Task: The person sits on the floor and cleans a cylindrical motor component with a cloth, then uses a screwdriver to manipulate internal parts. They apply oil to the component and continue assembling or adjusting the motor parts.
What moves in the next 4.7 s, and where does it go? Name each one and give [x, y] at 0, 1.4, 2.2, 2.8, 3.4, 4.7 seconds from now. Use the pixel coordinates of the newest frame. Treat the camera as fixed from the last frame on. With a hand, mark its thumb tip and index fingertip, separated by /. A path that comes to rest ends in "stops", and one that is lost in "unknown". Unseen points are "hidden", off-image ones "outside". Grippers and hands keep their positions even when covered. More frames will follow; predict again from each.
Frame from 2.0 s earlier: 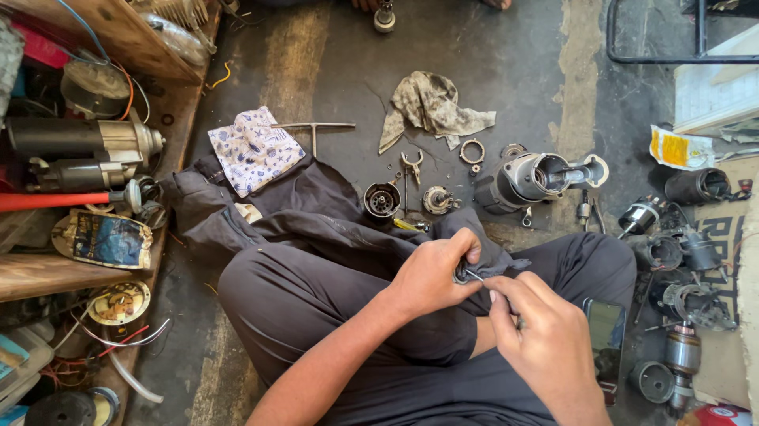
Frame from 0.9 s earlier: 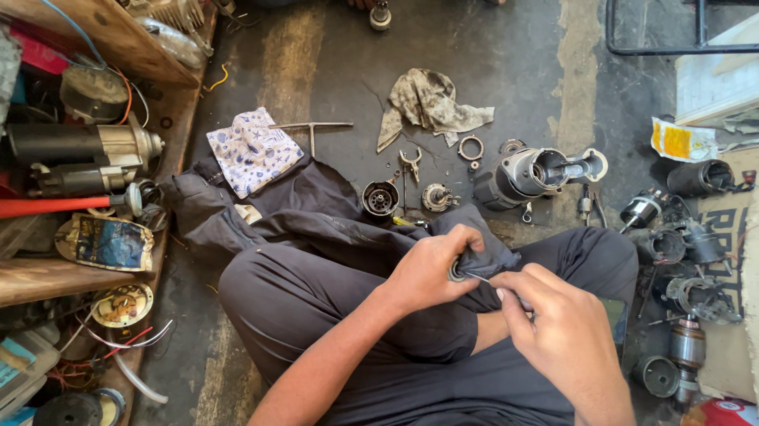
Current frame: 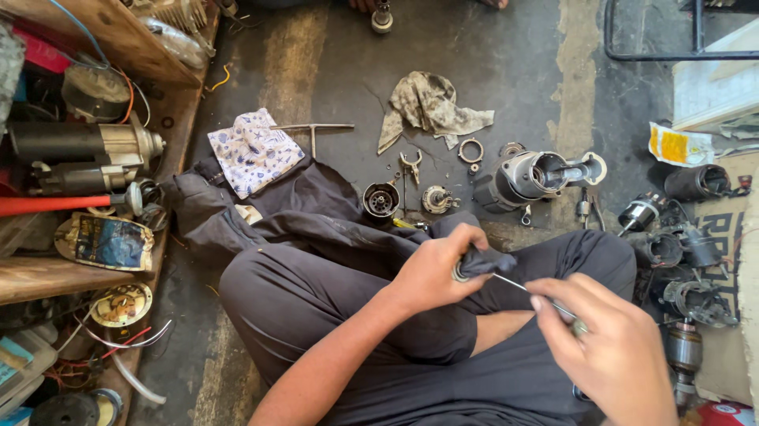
cylindrical metal starter drive gear: [461, 271] [464, 276] [445, 236] [444, 240] [446, 241] [446, 255]
large dark grey cloth: [311, 221] [309, 209] [303, 196] stops
screwdriver with stubby pale handle: [548, 304] hidden [494, 257] [486, 256] hidden hidden
left hand: [487, 279]/[480, 245] [482, 285]/[485, 240] [472, 254]/[464, 214] [464, 254]/[461, 214] [463, 252]/[463, 211] [468, 265]/[469, 218]
right hand: [534, 303]/[532, 287] [475, 280]/[474, 271] [488, 261]/[484, 248] [475, 256]/[471, 245] [460, 254]/[455, 242] [468, 266]/[466, 256]

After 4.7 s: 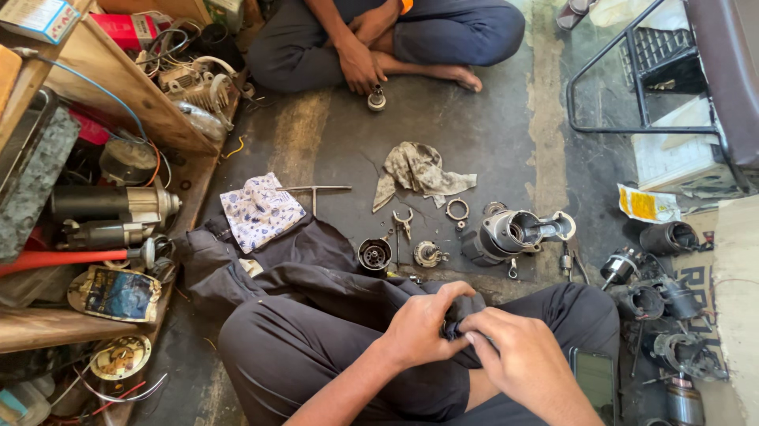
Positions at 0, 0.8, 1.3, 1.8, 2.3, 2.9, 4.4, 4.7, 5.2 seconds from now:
cylindrical metal starter drive gear: [449, 328] [453, 313] [454, 314] [455, 310] [455, 314] [449, 309] [439, 302] [437, 302] [447, 317]
large dark grey cloth: [308, 270] [312, 269] [314, 269] [314, 268] [316, 269] [325, 272] [313, 269] stops
screwdriver with stubby pale handle: hidden [521, 305] [486, 311] [484, 316] [500, 343] [544, 327] [524, 356] [544, 339] [503, 354]
left hand: [472, 338]/[469, 291] [469, 328]/[464, 266] [468, 326]/[462, 268] [473, 315]/[461, 261] [481, 323]/[465, 267] [479, 309]/[453, 260] [464, 297]/[453, 287] [465, 298]/[456, 286] [471, 320]/[464, 295]
right hand: [472, 339]/[469, 329] [501, 312]/[503, 274] [461, 323]/[468, 303] [467, 310]/[466, 304] [505, 303]/[487, 296] [554, 293]/[540, 291] [512, 339]/[518, 320] [550, 321]/[543, 314] [498, 318]/[493, 311]

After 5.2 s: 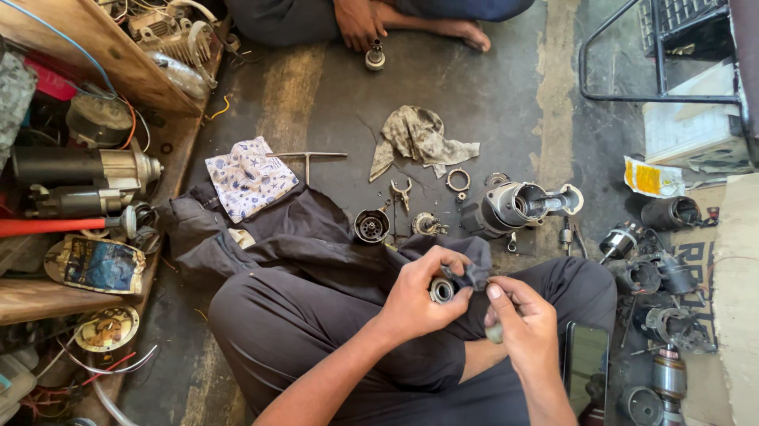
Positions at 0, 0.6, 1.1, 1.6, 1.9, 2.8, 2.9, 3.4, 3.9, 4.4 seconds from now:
cylindrical metal starter drive gear: [441, 290] [440, 293] [447, 295] [452, 297] [452, 304] [451, 294] [451, 292] [439, 282] [444, 286] [448, 294]
screwdriver with stubby pale handle: [496, 325] [499, 327] [511, 325] [506, 324] [491, 324] [493, 318] [491, 320] [479, 320] [489, 320] [492, 318]
left hand: [466, 293]/[460, 268] [467, 297]/[460, 247] [457, 306]/[452, 235] [461, 306]/[461, 240] [455, 309]/[467, 247] [462, 301]/[454, 235] [463, 299]/[450, 233] [458, 287]/[418, 227] [457, 293]/[437, 228] [464, 300]/[452, 236]
right hand: [492, 291]/[487, 283] [495, 298]/[495, 291] [489, 318]/[492, 302] [482, 314]/[485, 305] [469, 313]/[475, 306] [470, 307]/[473, 295] [470, 307]/[474, 295] [463, 297]/[468, 289] [467, 307]/[471, 294] [470, 309]/[472, 298]

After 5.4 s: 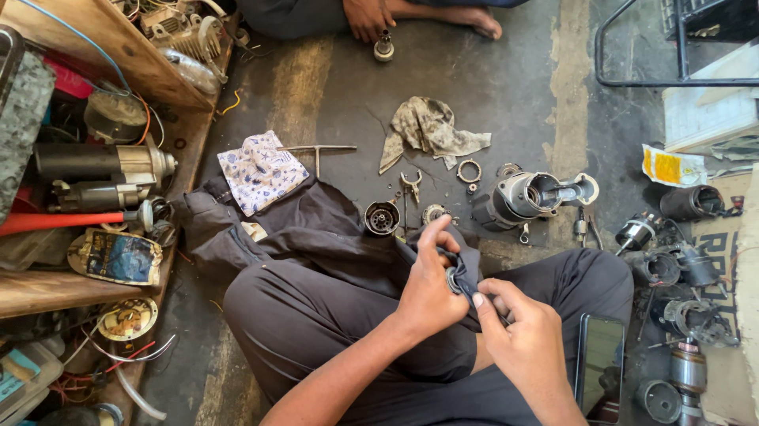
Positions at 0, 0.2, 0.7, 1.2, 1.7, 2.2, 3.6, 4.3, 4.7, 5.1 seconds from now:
cylindrical metal starter drive gear: [454, 279] [456, 281] [452, 284] [443, 273] [453, 287] [425, 255] [488, 247] [551, 135] stops
large dark grey cloth: [311, 235] [312, 235] [312, 235] [314, 234] [312, 236] [316, 236] [327, 234] [352, 244] [332, 244] [238, 224]
screwdriver with stubby pale handle: [503, 315] [503, 314] [506, 309] [536, 313] [505, 313] [540, 327] [426, 284] stops
left hand: [471, 286]/[443, 217] [469, 292]/[456, 222] [467, 290]/[457, 221] [459, 277]/[429, 206] [473, 296]/[458, 217] [442, 267]/[420, 184] [436, 233]/[448, 203] [462, 285]/[461, 271] [454, 241]/[438, 247] [115, 182]/[115, 193]
right hand: [480, 299]/[483, 287] [478, 302]/[480, 290] [475, 298]/[476, 287] [498, 293]/[502, 281] [475, 302]/[477, 289] [517, 285]/[520, 274] [511, 259]/[510, 247] [541, 137]/[553, 120] [598, 112]/[613, 95] [611, 289]/[612, 267]

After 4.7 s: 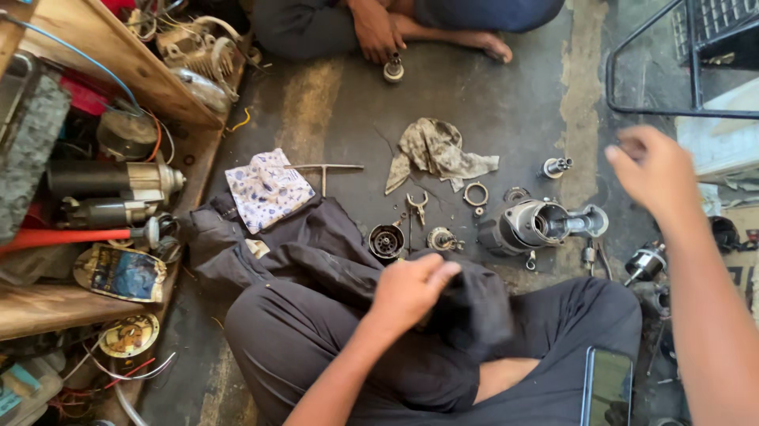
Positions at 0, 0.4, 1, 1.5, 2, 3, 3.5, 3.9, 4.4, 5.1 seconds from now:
large dark grey cloth: [332, 266] [238, 242] [242, 213] stops
black smartphone: [608, 388] [608, 388] [608, 388] [611, 403] [600, 376] [642, 394] [628, 383] [635, 375] [640, 372] hidden
cylindrical metal starter drive gear: [393, 70] [393, 70] [393, 70] [393, 70] [393, 70] [380, 170] [375, 163] [387, 165] [380, 166] [395, 167]
left hand: [454, 268]/[438, 273] [118, 205]/[117, 216] [334, 172]/[297, 142] [337, 192]/[316, 172] [371, 155]/[376, 161] [386, 153]/[401, 167] [378, 150]/[394, 159] [390, 154]/[402, 161] [385, 154]/[397, 166] [401, 165]/[406, 169]
right hand: [602, 144]/[617, 127] [613, 324]/[615, 300] [356, 344]/[353, 322] [572, 420]/[653, 400] [564, 383]/[618, 380] [633, 385]/[665, 383] [626, 379]/[643, 372] [607, 372]/[655, 370] [631, 377]/[662, 370] [622, 375]/[651, 367]

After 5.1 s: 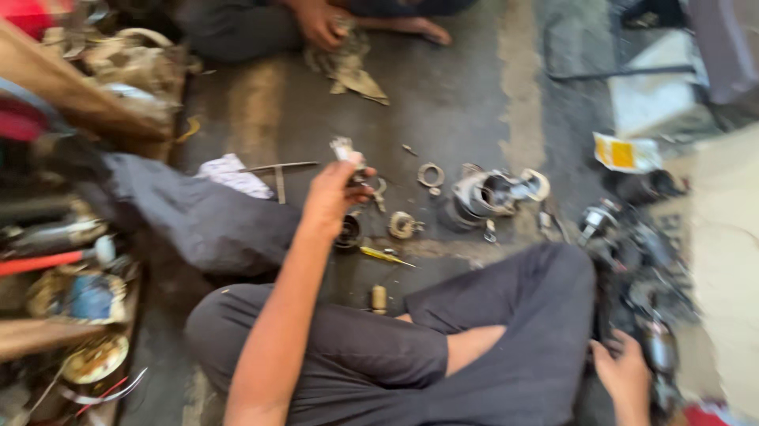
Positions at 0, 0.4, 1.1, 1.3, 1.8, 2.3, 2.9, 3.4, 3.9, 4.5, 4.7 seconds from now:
cylindrical metal starter drive gear: [351, 162] [349, 195] [345, 196] [355, 194] [362, 198] [378, 197] [362, 190] [334, 181] [292, 175] [331, 183] [334, 185]
round gear assembly with shaft: [403, 225] [403, 225] [410, 228] [413, 229] [419, 259] [420, 267] [410, 229] [402, 230] stops
left hand: [352, 159]/[359, 163] [347, 174]/[391, 191] [361, 180]/[400, 201] [394, 194]/[394, 193] [393, 195]/[395, 198] [403, 196]/[413, 201] [386, 190]/[401, 196] [362, 178]/[379, 187] [324, 169]/[346, 175] [359, 175]/[378, 188] [362, 175]/[381, 189]
right hand: [591, 334]/[617, 322] [481, 267]/[486, 252] [393, 240]/[407, 207] [393, 235]/[414, 217] [411, 275]/[429, 249] [414, 284]/[431, 257] [397, 238]/[417, 214] [475, 268]/[477, 232] [527, 285]/[558, 260] [527, 257]/[553, 253] [511, 258]/[527, 245]

